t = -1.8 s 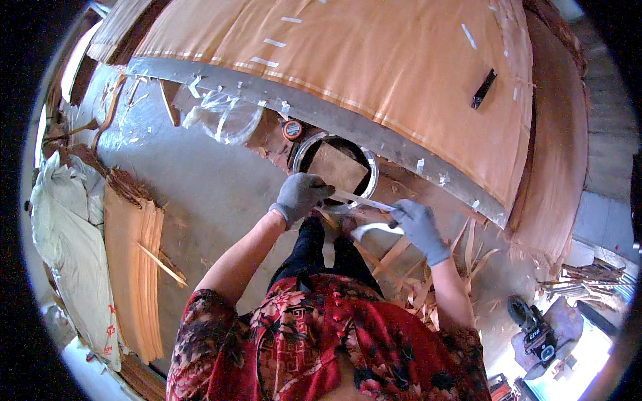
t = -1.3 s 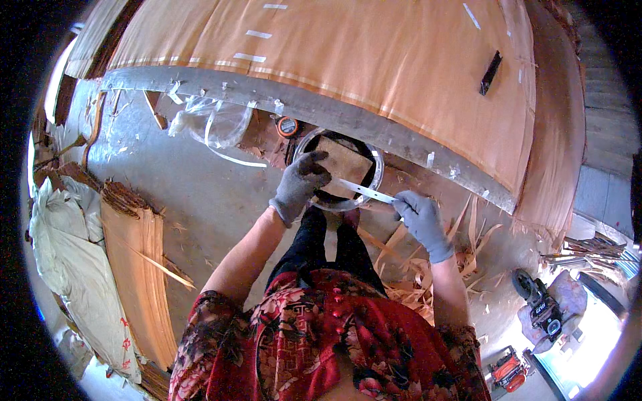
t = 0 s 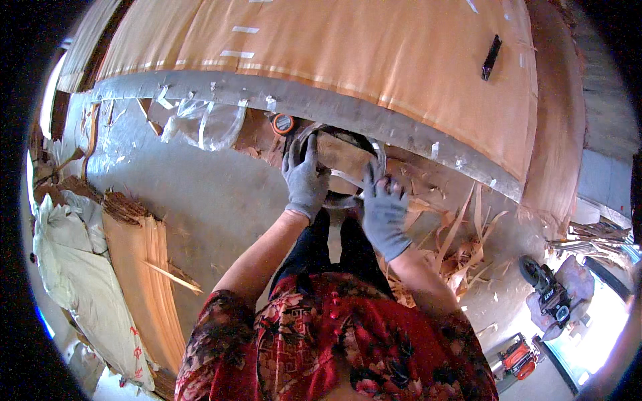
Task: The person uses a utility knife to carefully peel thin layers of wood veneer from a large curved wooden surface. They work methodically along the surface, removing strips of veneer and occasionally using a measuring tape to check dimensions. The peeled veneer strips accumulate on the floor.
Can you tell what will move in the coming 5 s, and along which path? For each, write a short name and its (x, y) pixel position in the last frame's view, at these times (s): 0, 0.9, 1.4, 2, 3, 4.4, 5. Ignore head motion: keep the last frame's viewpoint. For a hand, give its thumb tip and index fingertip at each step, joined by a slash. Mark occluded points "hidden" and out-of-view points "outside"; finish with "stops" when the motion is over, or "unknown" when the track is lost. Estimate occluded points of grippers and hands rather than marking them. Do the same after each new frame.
long white paper tape strip: (347, 179) (177, 197) (442, 272) (517, 240) (516, 180) (504, 184) (523, 97)
left hand: (324, 169)/(315, 135) (124, 230)/(107, 222) (443, 275)/(475, 237) (513, 236)/(533, 197) (515, 175)/(523, 143) (510, 155)/(506, 130) (513, 161)/(508, 137)
right hand: (370, 199)/(370, 168) (319, 209)/(333, 175) (433, 279)/(430, 263) (510, 242)/(509, 223) (514, 180)/(511, 180) (517, 185)/(514, 184) (528, 97)/(528, 92)

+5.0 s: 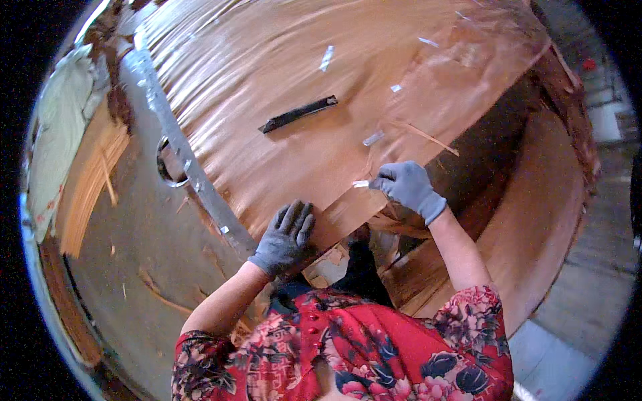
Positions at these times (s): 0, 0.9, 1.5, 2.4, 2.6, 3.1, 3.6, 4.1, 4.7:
long white paper tape strip: (363, 184) (363, 175) (390, 201) (382, 187) (412, 194) (369, 212) (328, 209) (345, 235) (367, 269)
left hand: (311, 249)/(309, 216) (349, 156)/(323, 126) (373, 138)/(350, 111) (378, 187)/(351, 157) (396, 161)/(385, 136) (321, 180)/(286, 162) (314, 205)/(265, 184) (331, 180)/(305, 156) (360, 257)/(351, 235)
right hand: (368, 186)/(383, 185) (370, 171)/(386, 166) (395, 199)/(400, 197) (388, 179)/(400, 175) (403, 179)/(404, 176) (374, 213)/(374, 219) (331, 210)/(349, 209) (342, 267)/(345, 263) (363, 256)/(359, 255)

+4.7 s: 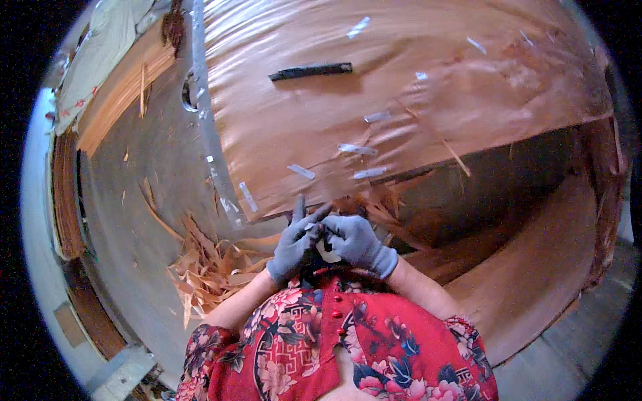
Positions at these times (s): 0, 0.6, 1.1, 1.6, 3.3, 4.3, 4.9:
black utility knife: (311, 70) (300, 74) (312, 56) (305, 193) (403, 139) (383, 4) (412, 137)
long white paper tape strip: (323, 247) (139, 252) (258, 257) hidden (304, 294) (285, 275) (423, 248)
left hand: (321, 231)/(323, 206) (138, 272)/(136, 261) (240, 271)/(238, 266) (280, 254)/(274, 247) (290, 308)/(292, 310) (267, 280)/(268, 284) (339, 230)/(343, 227)
right hand: (323, 232)/(321, 229) (323, 87)/(316, 67) (319, 66)/(322, 63) (322, 188)/(319, 182) (408, 144)/(399, 129) (372, 22)/(390, 19) (410, 145)/(408, 133)

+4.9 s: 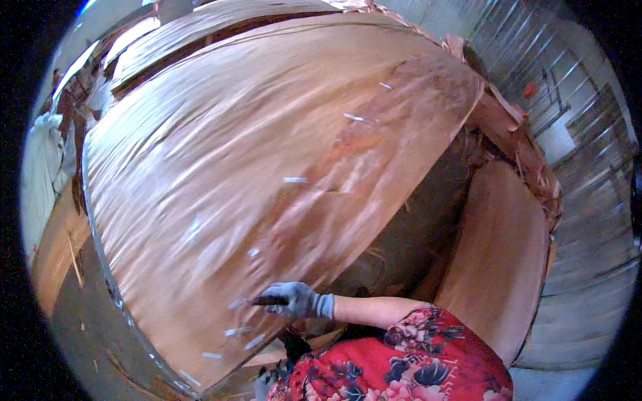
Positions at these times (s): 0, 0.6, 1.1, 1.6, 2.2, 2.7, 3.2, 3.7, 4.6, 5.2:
black utility knife: (269, 300) (471, 219) (453, 176) (453, 120) (416, 78) (421, 62) (418, 149) (400, 247) (387, 280) (378, 299)
long white paper tape strip: (342, 364) (484, 211) (474, 162) (455, 107) (423, 86) (422, 80) hidden hidden hidden hidden
wide wood veneer strip: hidden hidden hidden hidden hidden (362, 295) (362, 295) (362, 295) (352, 297) (379, 315)
bunch of veneer scraps: hidden hidden hidden hidden hidden (341, 308) (341, 308) (341, 308) (341, 308) (360, 317)
left hand: (270, 369)/(273, 365) (459, 221)/(456, 216) (460, 162)/(457, 164) (443, 120)/(437, 117) (445, 201)/(431, 212) (447, 273)/(438, 289) (458, 296)/(449, 304) (468, 301)/(461, 307) (427, 303)/(417, 309) (385, 328)/(381, 324)
right hand: (269, 308)/(265, 298) (462, 228)/(457, 216) (451, 178)/(445, 171) (451, 123)/(450, 124) (420, 80)/(419, 76) (424, 66)/(423, 58) (419, 158)/(413, 160) (410, 250)/(408, 252) (351, 296)/(346, 293) (390, 304)/(380, 304)

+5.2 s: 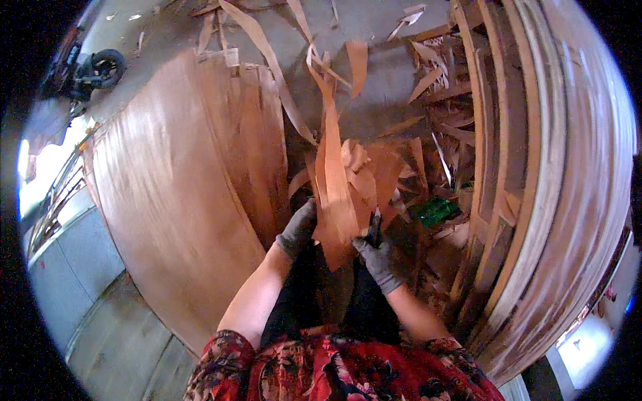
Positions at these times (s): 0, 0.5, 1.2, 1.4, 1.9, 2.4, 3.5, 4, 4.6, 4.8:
black utility knife: (374, 229) (417, 244) (593, 297) (598, 332) (443, 392) (520, 400) (519, 280) (466, 365) (452, 387) (456, 387)
wide wood veneer strip: (338, 206) (343, 229) (555, 303) (573, 343) (447, 346) outside hidden (411, 280) (451, 350) (447, 357)
bunch of veneer scraps: (346, 175) (332, 157) (265, 161) (332, 169) hidden hidden (352, 177) stops
left hand: (314, 202)/(323, 198) (315, 251)/(322, 248) (207, 158)/(226, 157) (288, 221)/(278, 210) (445, 368)/(472, 325) outside/(420, 343) unknown
right hand: (354, 239)/(361, 224) (384, 261)/(385, 258) (571, 318)/(571, 295) (584, 341)/(586, 317) outside/(445, 377) outside/(519, 374) (468, 308)/(514, 249) (441, 369)/(468, 355) (444, 388)/(454, 383) (447, 393)/(455, 388)

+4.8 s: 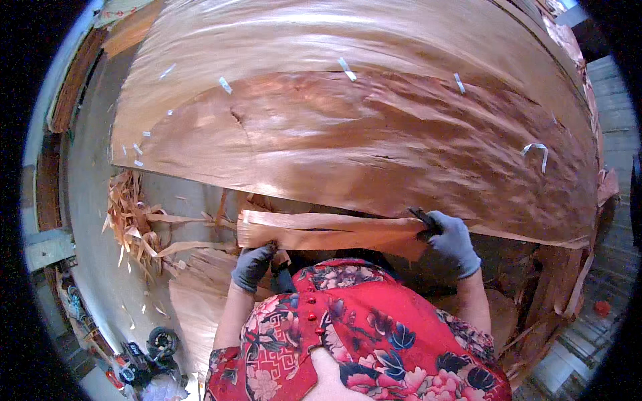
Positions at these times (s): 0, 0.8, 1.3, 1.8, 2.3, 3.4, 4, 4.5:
black utility knife: (425, 220) (513, 113) (440, 147) (328, 212) (268, 259) (192, 254) (140, 258) (109, 232)
wide wood veneer strip: (331, 232) (416, 110) (348, 165) (280, 250) (261, 294) (209, 300) (160, 290) (130, 267)
left hand: (268, 247)/(272, 240) (337, 118)/(344, 124) (289, 183)/(292, 185) (257, 266)/(259, 266) (253, 313)/(257, 313) (217, 327)/(221, 323) (179, 316)/(183, 313) (154, 302)/(157, 299)
right hand: (425, 235)/(426, 220) (509, 128)/(511, 118) (438, 165)/(436, 155) (334, 224)/(330, 214) (269, 267)/(275, 253) (192, 262)/(192, 247) (140, 261)/(140, 250) (109, 235)/(111, 229)

